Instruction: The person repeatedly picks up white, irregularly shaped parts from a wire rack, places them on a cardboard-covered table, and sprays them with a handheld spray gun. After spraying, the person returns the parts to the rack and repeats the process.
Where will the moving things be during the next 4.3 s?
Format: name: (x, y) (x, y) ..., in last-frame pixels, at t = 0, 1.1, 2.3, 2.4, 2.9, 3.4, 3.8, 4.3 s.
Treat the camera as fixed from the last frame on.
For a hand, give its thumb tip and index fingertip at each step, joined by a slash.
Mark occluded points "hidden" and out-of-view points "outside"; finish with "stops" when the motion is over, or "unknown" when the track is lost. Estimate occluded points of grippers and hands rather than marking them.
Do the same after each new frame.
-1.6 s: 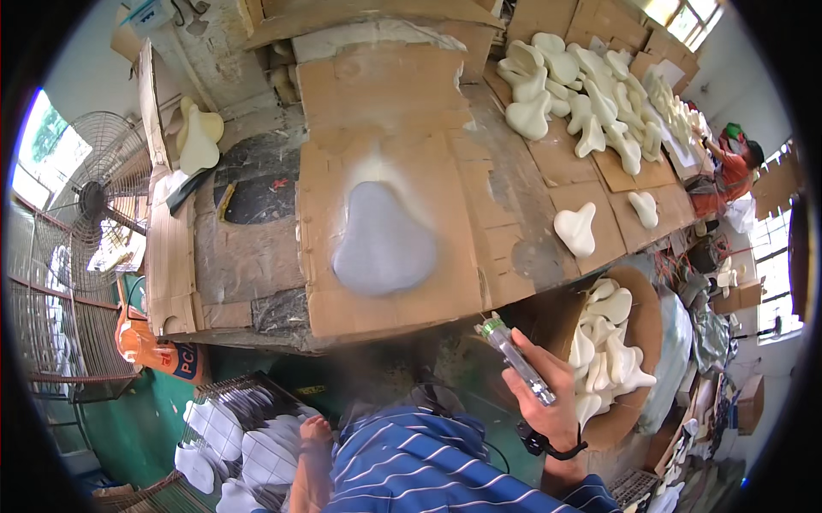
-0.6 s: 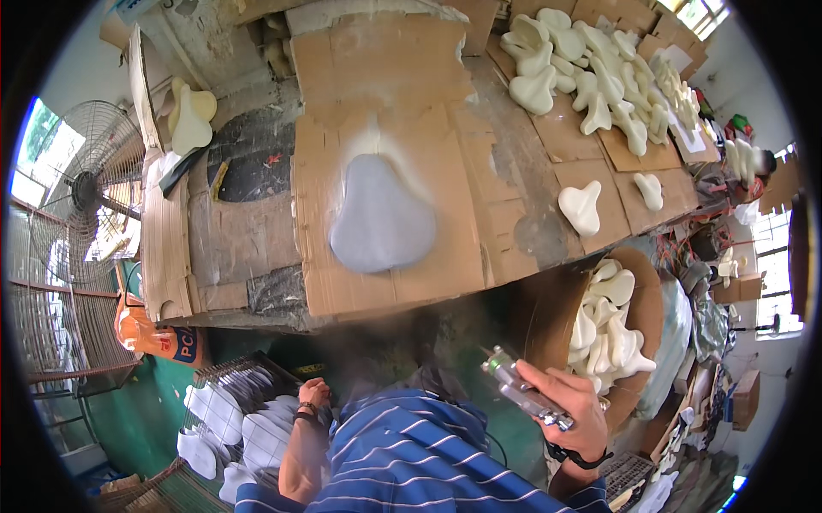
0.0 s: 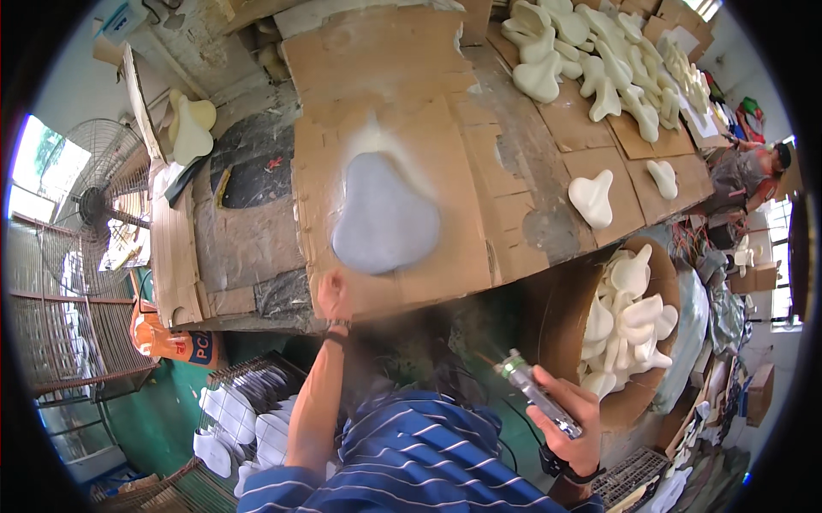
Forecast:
metal spray gun: (537, 395) (495, 348) (329, 464) (327, 469) (335, 486) (421, 444) (517, 410) (535, 343)
grey-white fabric saddle cover: (383, 218) (281, 302) outside outside outside hidden hidden hidden
left hand: (344, 277)/(338, 271) (254, 351)/(241, 325) outside outside (351, 511)/outside (335, 439)/(330, 433) (343, 425)/(337, 419) (358, 425)/(355, 420)
right hand: (532, 410)/(540, 366) (498, 357)/(481, 332) (333, 466)/(325, 462) (331, 470)/(322, 467) (343, 490)/(326, 481) (426, 455)/(405, 428) (520, 425)/(509, 388) (543, 367)/(535, 310)

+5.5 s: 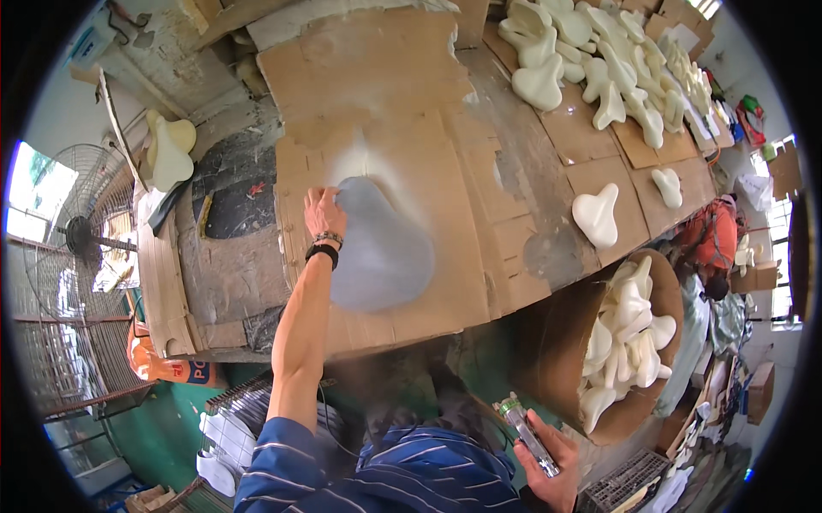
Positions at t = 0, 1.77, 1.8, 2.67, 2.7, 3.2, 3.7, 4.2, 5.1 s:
metal spray gun: (528, 436) (493, 493) (490, 490) (512, 460) (510, 464) (513, 478) (548, 469) (547, 466) (548, 405)
grey-white fabric saddle cover: (378, 248) (369, 255) (369, 255) (369, 255) (369, 255) (369, 255) (369, 255) (369, 255) (335, 159)
left hand: (335, 206)/(335, 188) (333, 419)/(330, 410) (333, 416)/(329, 407) (336, 413)/(331, 404) (335, 411)/(331, 402) (336, 410)/(332, 401) (327, 389)/(323, 380) (336, 295)/(329, 286) (299, 169)/(299, 150)
right hand: (529, 448)/(528, 420) (498, 504)/(490, 473) (495, 503)/(484, 471) (504, 469)/(510, 437) (504, 472)/(509, 439) (511, 487)/(515, 453) (546, 482)/(553, 447) (537, 481)/(547, 449) (541, 417)/(543, 383)

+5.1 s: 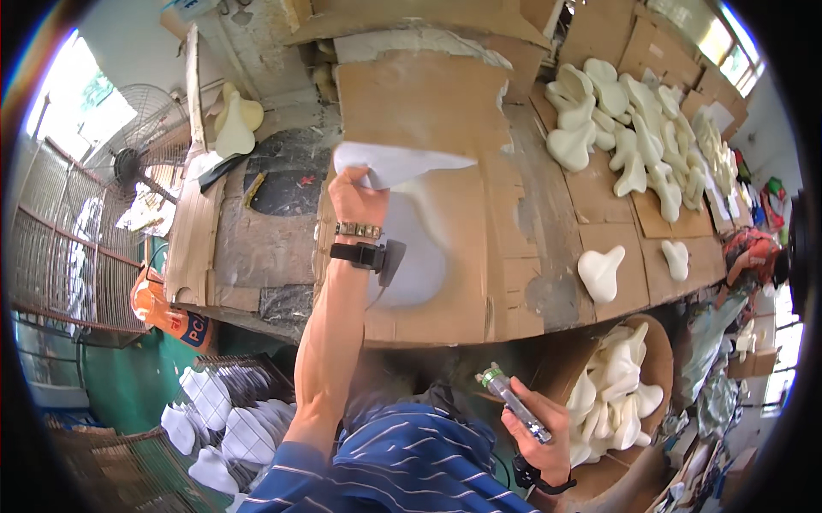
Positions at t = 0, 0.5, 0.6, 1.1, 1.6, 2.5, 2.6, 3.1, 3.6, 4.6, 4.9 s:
metal spray gun: (515, 404) (435, 384) (415, 385) (329, 435) (305, 444) (343, 423) (363, 413) (518, 390) (485, 408) (457, 425) (479, 409)
grey-white fabric saddle cover: (392, 163) (216, 394) (237, 436) outside outside outside outside hidden hidden hidden hidden
left hand: (360, 166)/(362, 152) (251, 385)/(238, 364) (265, 428)/(255, 415) outside outside (337, 438)/(328, 435) (345, 458)/(347, 450) (315, 428)/(317, 424) (308, 395)/(297, 386) (309, 395)/(296, 383) (304, 404)/(294, 393)
right hand: (507, 416)/(514, 381) (440, 397)/(423, 372) (422, 394)/(399, 375) (337, 443)/(318, 433) (310, 453)/(306, 441) (347, 436)/(322, 415) (372, 425)/(345, 403) (503, 399)/(521, 358) (477, 420)/(488, 376) (448, 438)/(459, 398) (467, 419)/(485, 382)

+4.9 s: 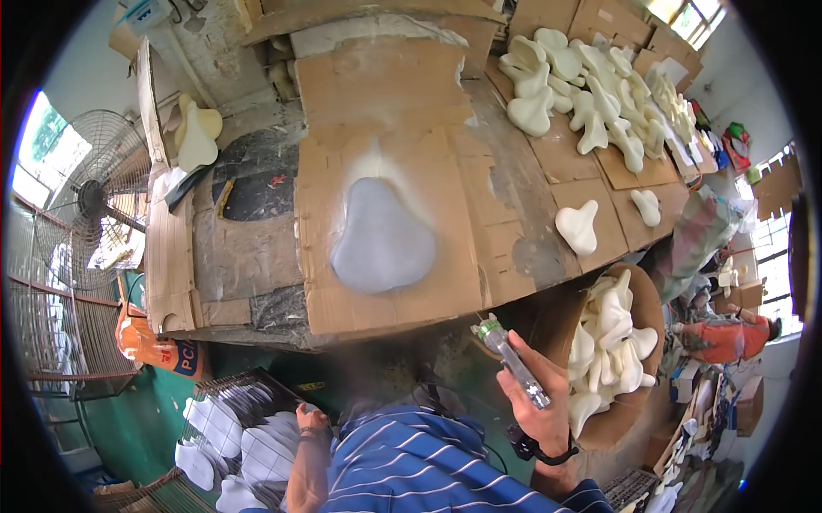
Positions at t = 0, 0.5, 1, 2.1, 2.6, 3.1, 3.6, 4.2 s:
metal spray gun: (512, 362) (506, 377) (516, 392) (526, 411) (524, 425) (540, 409) (564, 369) (539, 352)
grey-white fabric saddle cover: (381, 241) (381, 241) (381, 241) (381, 241) (381, 241) (381, 241) (381, 241) (360, 207)
left hand: (315, 409)/(302, 400) (318, 393)/(304, 383) (322, 402)/(306, 391) (320, 341)/(312, 325) (308, 275)/(304, 262) (303, 290)/(287, 279) (341, 286)/(328, 277) (315, 217)/(315, 206)
right hand: (502, 375)/(514, 333) (495, 391)/(508, 347) (510, 405)/(514, 364) (516, 426)/(526, 390) (523, 443)/(530, 396) (540, 423)/(541, 385) (563, 389)/(564, 342) (537, 369)/(532, 329)

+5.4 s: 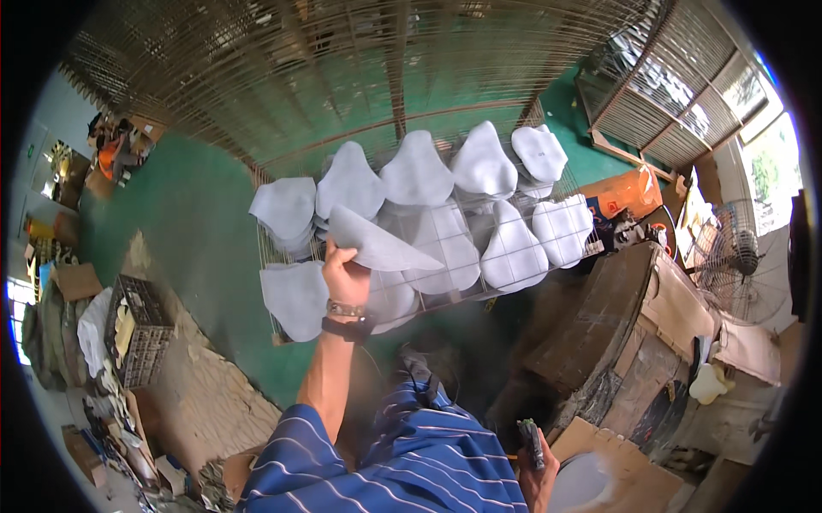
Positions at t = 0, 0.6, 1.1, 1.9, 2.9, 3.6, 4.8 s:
metal spray gun: (532, 444) (527, 438) (518, 481) outside outside outside outside
grey-white fabric saddle cover: (378, 245) (375, 281) (424, 305) stops
left hand: (350, 252)/(345, 219) (342, 320)/(337, 301) (358, 309)/(355, 288) (474, 325)/(485, 310) (501, 332)/(511, 321) (567, 463)/(577, 471) (554, 392)/(569, 395)
right hand: (523, 455)/(536, 432) (518, 445)/(534, 422) (504, 483)/(530, 470) outside outside outside outside

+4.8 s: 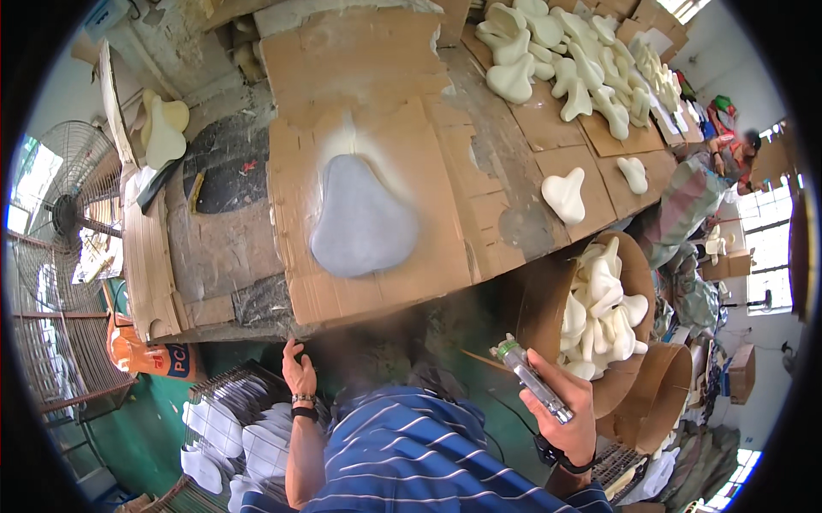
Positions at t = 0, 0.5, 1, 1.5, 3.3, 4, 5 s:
metal spray gun: (533, 380) (493, 375) (489, 371) (529, 370) (345, 378) (316, 416) (483, 380)
grey-white fabric saddle cover: (361, 221) (361, 221) (361, 221) (361, 221) (229, 481) (330, 501) hidden
left hand: (305, 359)/(292, 340) (300, 373)/(290, 357) (303, 371)/(294, 355) (308, 311)/(302, 291) (246, 504)/(229, 496) (335, 479)/(340, 495) (300, 393)/(295, 387)
right hand: (525, 395)/(533, 350) (498, 395)/(490, 342) (502, 388)/(487, 337) (522, 383)/(525, 336) (356, 385)/(323, 371) (323, 420)/(298, 411) (480, 393)/(479, 348)

